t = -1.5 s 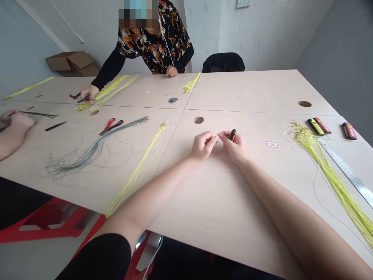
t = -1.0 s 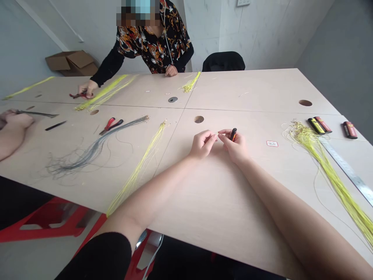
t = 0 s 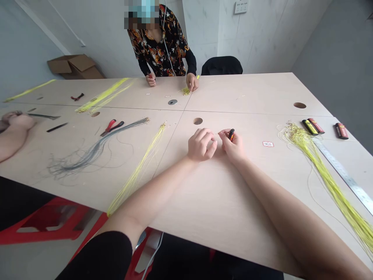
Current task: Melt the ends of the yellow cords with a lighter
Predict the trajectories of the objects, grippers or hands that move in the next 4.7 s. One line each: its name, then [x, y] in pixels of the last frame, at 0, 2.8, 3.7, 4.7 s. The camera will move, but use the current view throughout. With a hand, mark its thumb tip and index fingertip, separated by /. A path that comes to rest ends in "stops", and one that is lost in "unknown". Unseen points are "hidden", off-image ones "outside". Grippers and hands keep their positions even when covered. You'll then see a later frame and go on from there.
black and orange lighter: [231, 136] hidden [243, 129] [237, 132]
left hand: [215, 142]/[214, 142] [239, 181]/[229, 180] [190, 130]/[191, 132] [165, 130]/[166, 129]

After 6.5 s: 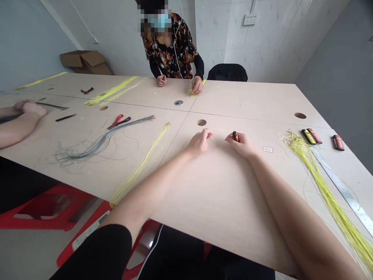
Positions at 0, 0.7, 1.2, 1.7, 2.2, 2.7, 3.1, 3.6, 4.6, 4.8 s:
black and orange lighter: [235, 137] [225, 142] [224, 143] [223, 144] [223, 144] [225, 143] [223, 144] [222, 145] [225, 141] [226, 140]
thin yellow cord: [210, 137] [215, 142] [216, 142] [215, 142] [216, 142] [216, 142] [216, 142] [215, 142] [217, 145] [217, 145]
left hand: [208, 138]/[210, 136] [211, 141]/[215, 139] [211, 142]/[216, 140] [213, 143]/[217, 141] [213, 143]/[217, 142] [213, 143]/[217, 141] [213, 143]/[217, 142] [213, 144]/[218, 142] [215, 149]/[212, 149] [213, 147]/[213, 148]
right hand: [227, 140]/[227, 142] [219, 145]/[217, 145] [218, 148]/[217, 149] [216, 148]/[221, 150] [218, 149]/[224, 150] [217, 146]/[223, 150] [217, 149]/[221, 151] [218, 150]/[224, 151] [220, 146]/[222, 148] [220, 146]/[221, 148]

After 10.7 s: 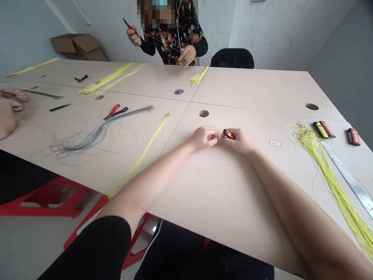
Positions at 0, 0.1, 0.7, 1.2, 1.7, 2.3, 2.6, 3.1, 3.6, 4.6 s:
black and orange lighter: [229, 135] [229, 135] [229, 135] [231, 132] [231, 132] [231, 133] [230, 134] [230, 134] [231, 134] [224, 141]
thin yellow cord: [219, 138] [219, 138] [219, 139] [218, 135] [216, 132] [219, 136] [219, 137] [218, 136] [216, 133] [216, 129]
left hand: [215, 139]/[215, 142] [215, 139]/[215, 142] [215, 140]/[214, 143] [216, 136]/[214, 139] [216, 131]/[212, 135] [216, 138]/[214, 141] [215, 139]/[214, 142] [214, 138]/[213, 141] [215, 134]/[211, 137] [216, 130]/[212, 134]

